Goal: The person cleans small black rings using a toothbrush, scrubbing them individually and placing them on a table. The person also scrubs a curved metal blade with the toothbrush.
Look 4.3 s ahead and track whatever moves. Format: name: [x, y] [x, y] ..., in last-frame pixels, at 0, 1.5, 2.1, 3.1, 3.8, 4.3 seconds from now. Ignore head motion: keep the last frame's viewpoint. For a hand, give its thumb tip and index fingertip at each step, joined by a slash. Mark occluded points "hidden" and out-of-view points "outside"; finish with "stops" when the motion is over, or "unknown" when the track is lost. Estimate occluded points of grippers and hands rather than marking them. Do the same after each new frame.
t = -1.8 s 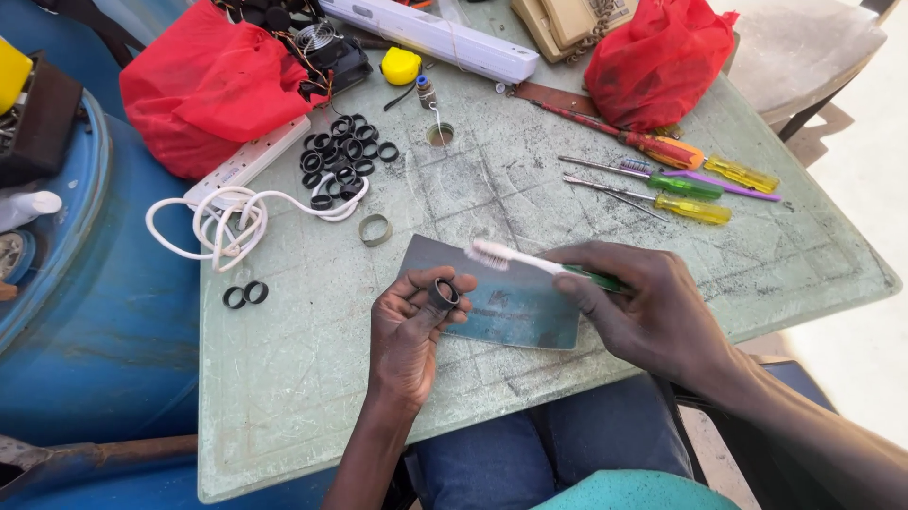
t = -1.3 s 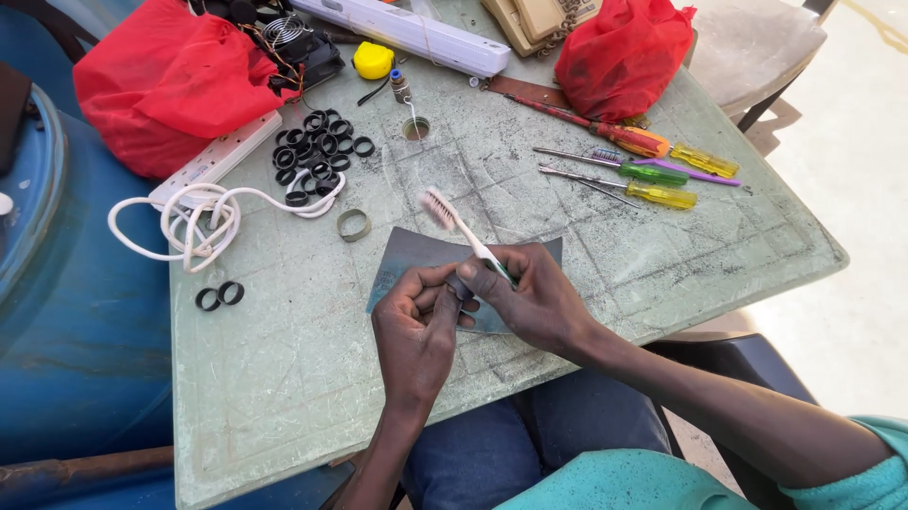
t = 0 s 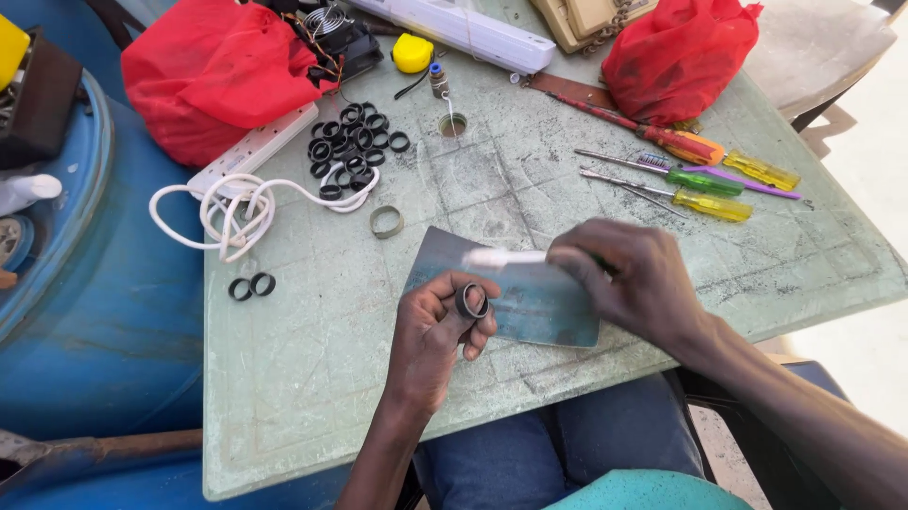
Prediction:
white and green toothbrush: [536, 256] [535, 265] [551, 249] [559, 252] [542, 276] [538, 305]
small black ring: [472, 300] [494, 296] [519, 287] [488, 290] [477, 284] [463, 286]
left hand: [478, 291]/[498, 293] [494, 307]/[492, 350] [522, 311]/[502, 311] [491, 302]/[487, 272] [480, 293]/[481, 262] [467, 297]/[462, 267]
right hand: [547, 253]/[545, 257] [521, 310]/[514, 292] [530, 291]/[525, 306] [572, 250]/[568, 246] [563, 278]/[546, 282] [542, 315]/[539, 325]

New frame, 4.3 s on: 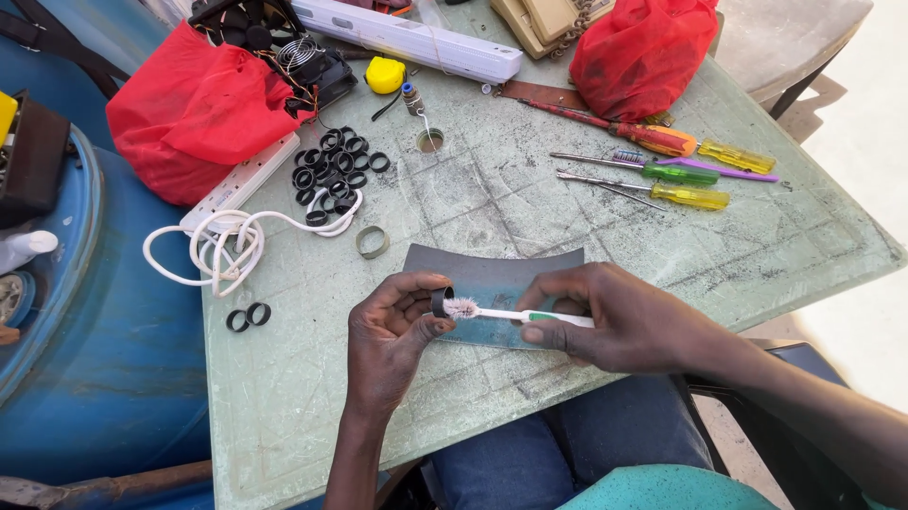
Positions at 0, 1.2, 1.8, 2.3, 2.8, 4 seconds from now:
white and green toothbrush: [516, 315] [532, 255] [571, 175] [624, 118] [568, 166] [532, 260]
small black ring: [443, 302] [610, 342] hidden hidden [234, 340] [242, 342]
left hand: [448, 312]/[441, 282] [438, 297]/[435, 271] [593, 354]/[636, 300] [431, 289]/[412, 281] [236, 340]/[198, 320] [425, 288]/[415, 245]
right hand: [520, 324]/[520, 333] [549, 263]/[553, 267] [587, 188]/[580, 202] [643, 131]/[626, 149] [581, 176]/[573, 187] [542, 264]/[529, 250]

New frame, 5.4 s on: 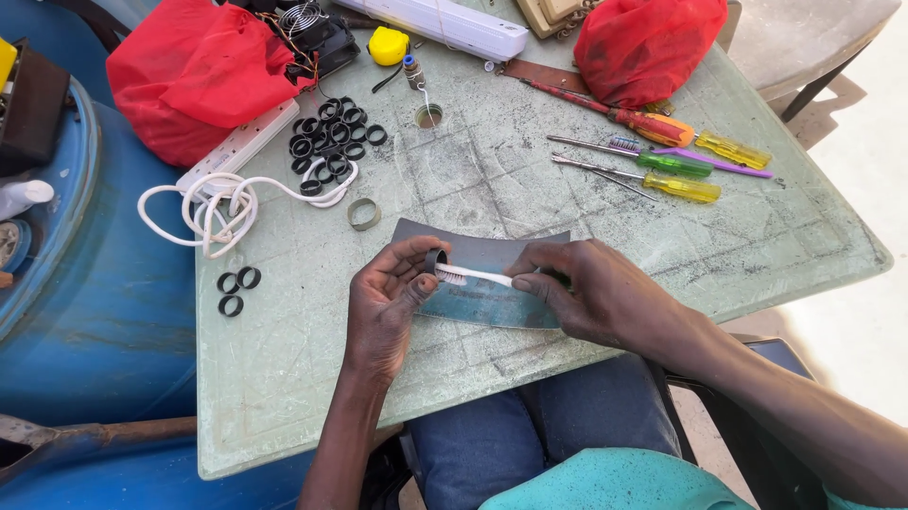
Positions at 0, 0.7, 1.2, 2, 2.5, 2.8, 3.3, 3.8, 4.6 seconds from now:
white and green toothbrush: [504, 279] [515, 232] [497, 243] [510, 235] [497, 257] [502, 285] [513, 233] [483, 281] [507, 242]
small black ring: [437, 262] [428, 260] [422, 254] [416, 251] [445, 275] [433, 267] [405, 247] [439, 260] [444, 263]
left hand: [437, 272]/[436, 242] [423, 272]/[425, 243] [410, 271]/[426, 243] [395, 261]/[426, 242] [426, 268]/[454, 263] [430, 274]/[434, 247] [394, 262]/[404, 232] [421, 271]/[443, 243] [434, 273]/[445, 243]
right hand: [517, 276]/[511, 286] [531, 238]/[522, 231] [512, 251]/[512, 255] [521, 227]/[519, 231] [532, 254]/[500, 253] [518, 273]/[508, 291] [533, 241]/[515, 260] [506, 276]/[504, 297] [523, 243]/[521, 252]

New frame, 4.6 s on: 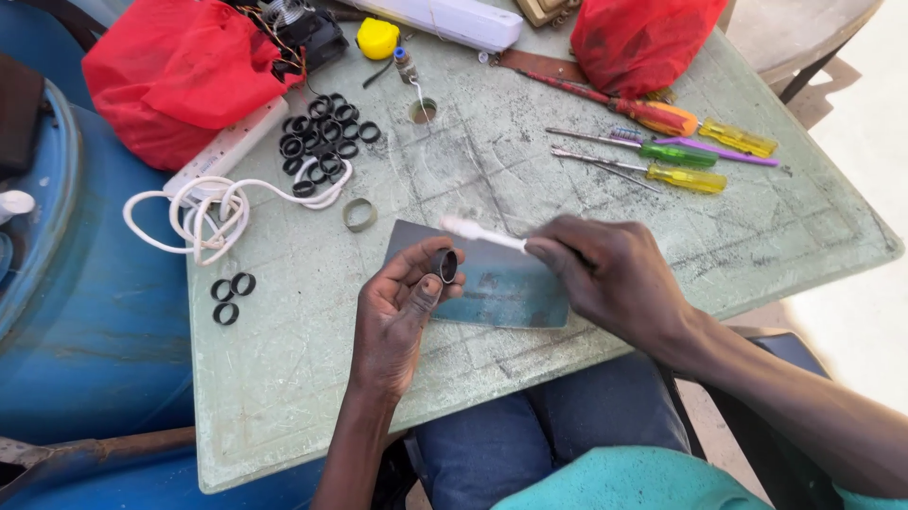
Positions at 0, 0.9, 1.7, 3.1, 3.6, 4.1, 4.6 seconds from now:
white and green toothbrush: [511, 242] [505, 271] [505, 258] [490, 273] [501, 260] [518, 266] [505, 292]
small black ring: [445, 265] [423, 268] [449, 273] [425, 259] [430, 263] [270, 305] [193, 314]
left hand: [435, 276]/[445, 244] [412, 267]/[411, 243] [448, 281]/[455, 251] [418, 273]/[431, 237] [423, 278]/[433, 247] [288, 310]/[279, 274] [197, 321]/[168, 298]
right hand: [528, 243]/[526, 252] [521, 262]/[522, 275] [529, 257]/[515, 252] [508, 276]/[493, 266] [516, 258]/[492, 253] [541, 272]/[531, 272] [532, 297]/[525, 295]

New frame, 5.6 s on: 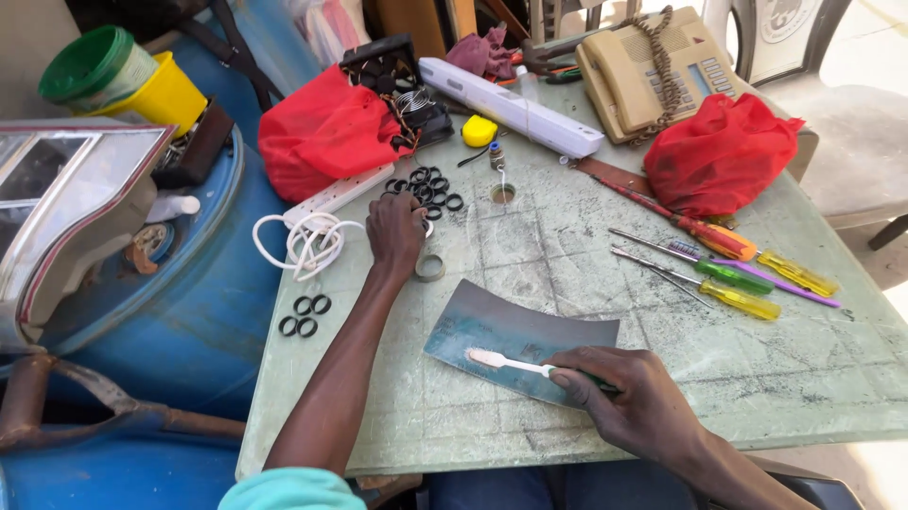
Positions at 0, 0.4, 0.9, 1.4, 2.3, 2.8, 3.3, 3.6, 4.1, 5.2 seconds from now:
white and green toothbrush: [536, 368] [569, 327] [554, 355] [544, 347] [551, 339] [553, 315] [543, 325] [524, 362] [539, 341] [494, 405]
small black ring: hidden [443, 294] [488, 345] [485, 341] [467, 329] [472, 337] [466, 332] [478, 335] [482, 348] [461, 330]
left hand: [423, 212]/[416, 215] [458, 307]/[437, 275] [504, 364]/[490, 323] [483, 346]/[489, 319] [455, 334]/[466, 314] [455, 338]/[479, 325] [451, 336]/[469, 315] [471, 344]/[475, 319] [466, 337]/[494, 340] [453, 346]/[464, 314]
right hand: [556, 377]/[544, 369] [580, 333]/[568, 319] [565, 351]/[550, 340] [581, 354]/[555, 352] [567, 346]/[549, 326] [565, 333]/[554, 313] [556, 346]/[551, 332] [550, 366]/[521, 369] [588, 344]/[560, 342] [519, 422]/[514, 431]

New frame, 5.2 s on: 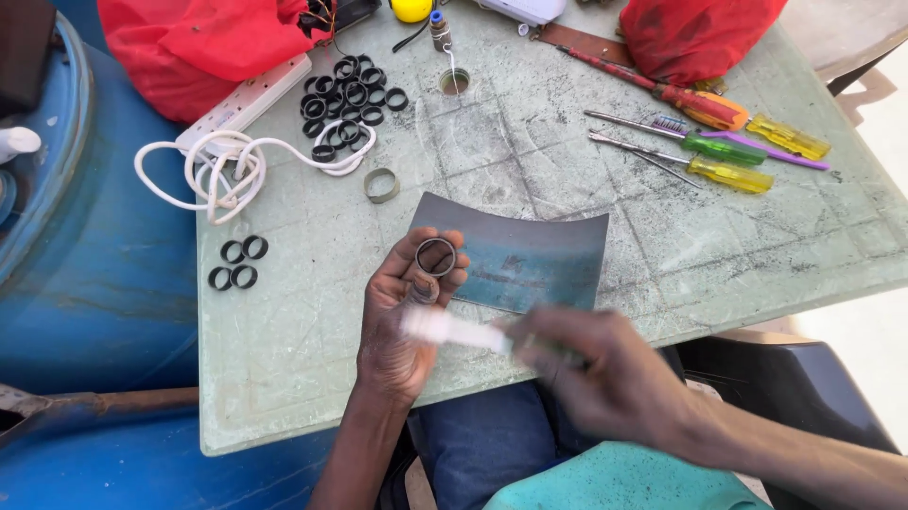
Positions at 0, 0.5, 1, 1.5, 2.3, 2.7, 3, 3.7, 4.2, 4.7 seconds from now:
white and green toothbrush: [490, 339] [525, 282] [516, 287] [538, 252] [533, 265] [538, 272] [518, 265] [512, 292] [512, 280] [545, 238]
small black ring: [436, 256] [435, 256] [440, 258] [436, 262] [468, 281] [402, 261] [443, 275] [450, 272] [441, 273] [427, 271]
left hand: [430, 278]/[435, 236] [434, 276]/[427, 238] [446, 281]/[437, 226] [449, 278]/[427, 232] [457, 290]/[483, 258] [417, 280]/[399, 237] [455, 290]/[444, 252] [436, 293]/[455, 257] [432, 291]/[431, 251] [419, 294]/[420, 255]
right hand: [522, 353]/[517, 363] [563, 311]/[536, 283] [547, 304]/[533, 286] [569, 273]/[551, 248] [578, 257]/[537, 253] [569, 282]/[539, 261] [566, 271]/[526, 255] [542, 309]/[524, 285] [542, 301]/[527, 280] [594, 261]/[562, 239]

